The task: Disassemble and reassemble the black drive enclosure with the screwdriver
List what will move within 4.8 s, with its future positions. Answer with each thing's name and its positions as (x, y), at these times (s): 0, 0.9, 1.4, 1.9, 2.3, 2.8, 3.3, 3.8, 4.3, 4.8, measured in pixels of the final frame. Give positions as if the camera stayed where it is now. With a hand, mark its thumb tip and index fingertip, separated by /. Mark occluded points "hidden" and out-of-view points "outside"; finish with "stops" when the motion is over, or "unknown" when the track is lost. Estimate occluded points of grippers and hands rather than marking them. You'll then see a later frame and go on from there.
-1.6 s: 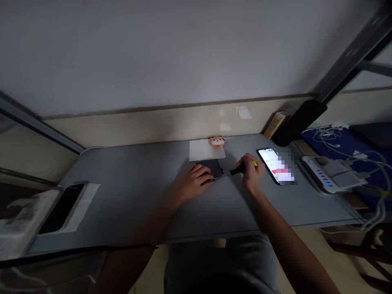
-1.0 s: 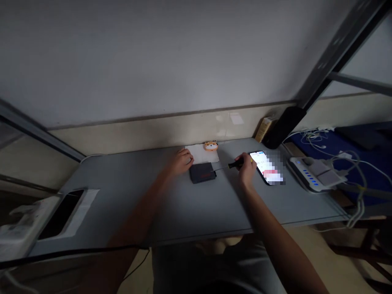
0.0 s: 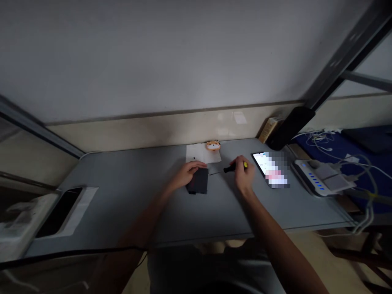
black and yellow screwdriver: (231, 168) (225, 168) (228, 174) (228, 175) (234, 168) (234, 166) (239, 164) (231, 175) (228, 174) (224, 174)
black enclosure cover with red lettering: (198, 180) (198, 182) (198, 180) (199, 181) (199, 181) (196, 179) (197, 182) (199, 182) (206, 178) (213, 174)
left hand: (198, 167)/(205, 169) (200, 175)/(204, 171) (200, 174)/(204, 171) (204, 178)/(207, 176) (206, 176)/(208, 178) (195, 158)/(193, 161) (198, 183)/(199, 171) (192, 194)/(193, 175) (199, 189)/(198, 166) (195, 188)/(198, 171)
right hand: (236, 156)/(230, 167) (230, 157)/(225, 168) (231, 159)/(228, 172) (230, 161)/(227, 172) (242, 154)/(235, 165) (243, 151)/(236, 162) (249, 153)/(241, 160) (235, 161)/(232, 172) (234, 167)/(225, 175) (227, 163)/(223, 174)

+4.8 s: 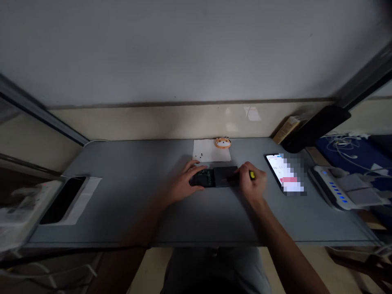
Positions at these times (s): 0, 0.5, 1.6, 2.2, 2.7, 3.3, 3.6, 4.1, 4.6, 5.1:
black and yellow screwdriver: (238, 177) (241, 177) (233, 175) (243, 167) (238, 165) (209, 159) (210, 161) (209, 162) (207, 159) (210, 153)
black enclosure cover with red lettering: (226, 176) (233, 174) (240, 175) stops
left hand: (202, 187)/(207, 169) (208, 185)/(212, 171) (202, 180)/(202, 183) (217, 152)/(217, 155) (197, 166)/(199, 169) (195, 172)/(200, 173) stops
right hand: (242, 165)/(236, 176) (247, 164)/(238, 174) (240, 162)/(231, 173) (254, 157)/(243, 165) (244, 151)/(237, 165) (209, 146)/(210, 156) (211, 145)/(211, 158) (208, 148)/(209, 159) (203, 146)/(206, 152) (217, 138)/(213, 144)

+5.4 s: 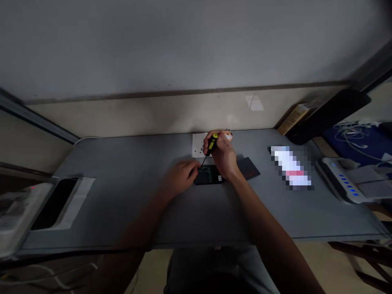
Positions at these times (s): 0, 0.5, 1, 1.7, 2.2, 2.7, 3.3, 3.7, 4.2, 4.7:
right hand: (218, 130)/(210, 140) (222, 129)/(213, 139) (220, 131)/(212, 138) (224, 132)/(210, 148) stops

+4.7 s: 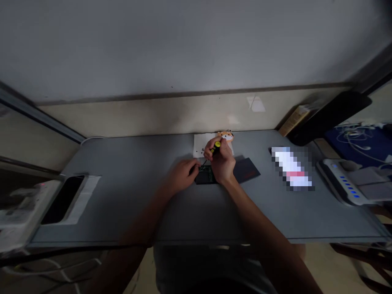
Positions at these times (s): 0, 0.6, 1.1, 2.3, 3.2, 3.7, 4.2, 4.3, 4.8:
black and yellow screwdriver: (212, 153) (212, 152) (212, 153) (213, 153) (213, 152) (226, 150) (271, 145) (268, 145) (281, 142)
left hand: (197, 166)/(200, 169) (197, 166)/(200, 169) (197, 166)/(200, 169) (198, 165)/(200, 169) (196, 165)/(200, 169) (201, 166)/(202, 168) (218, 150)/(219, 152) (220, 148)/(221, 150) (215, 181)/(217, 164)
right hand: (225, 133)/(212, 148) (225, 134)/(211, 148) (223, 136)/(209, 149) (225, 135)/(210, 149) (225, 133)/(212, 149) (249, 125)/(232, 143) (286, 131)/(280, 140) (280, 134)/(277, 140) (289, 123)/(272, 137)

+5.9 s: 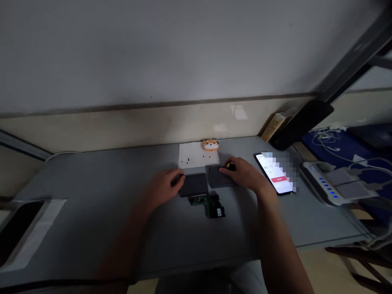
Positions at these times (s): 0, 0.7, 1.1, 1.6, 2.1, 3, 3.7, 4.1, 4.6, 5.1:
black and yellow screwdriver: (232, 167) (228, 165) (228, 164) (229, 163) (225, 162) (226, 168) (226, 164) stops
left hand: (183, 175)/(183, 178) (178, 171)/(179, 175) (177, 171)/(180, 174) (178, 170)/(180, 174) (174, 173)/(179, 176) (176, 173)/(181, 175) (177, 172)/(180, 176) (177, 175)/(180, 179) (177, 176)/(179, 181) (172, 167)/(174, 163)
right hand: (220, 168)/(224, 168) (216, 166)/(220, 169) (215, 165)/(220, 168) (215, 165)/(222, 168) (217, 171)/(216, 165) stops

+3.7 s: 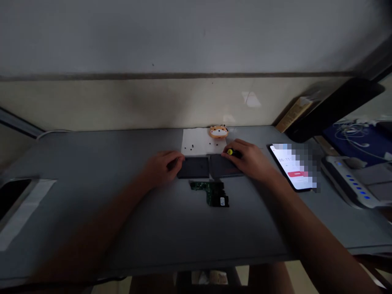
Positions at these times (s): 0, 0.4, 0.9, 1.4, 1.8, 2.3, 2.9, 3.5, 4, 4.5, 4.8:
black and yellow screwdriver: (235, 154) (235, 154) (236, 153) (236, 154) (236, 152) (234, 154) (236, 153) (237, 153) (236, 154) (237, 179) (231, 207)
left hand: (179, 159)/(182, 164) (179, 162)/(181, 168) (179, 164)/(181, 170) (173, 154)/(176, 150) (176, 154)/(180, 149) (179, 155)/(185, 152) (181, 155)/(187, 155) (180, 159)/(181, 164) (181, 158)/(182, 163) (175, 156)/(172, 164) (174, 165)/(173, 169)
right hand: (223, 154)/(223, 157) (223, 153)/(223, 156) (223, 153)/(224, 156) (224, 153)/(224, 156) (224, 152)/(224, 156) (223, 152)/(223, 156) (225, 152)/(224, 156) (225, 151)/(225, 154) (226, 152)/(225, 155) (223, 175)/(221, 174) (211, 215)/(216, 201)

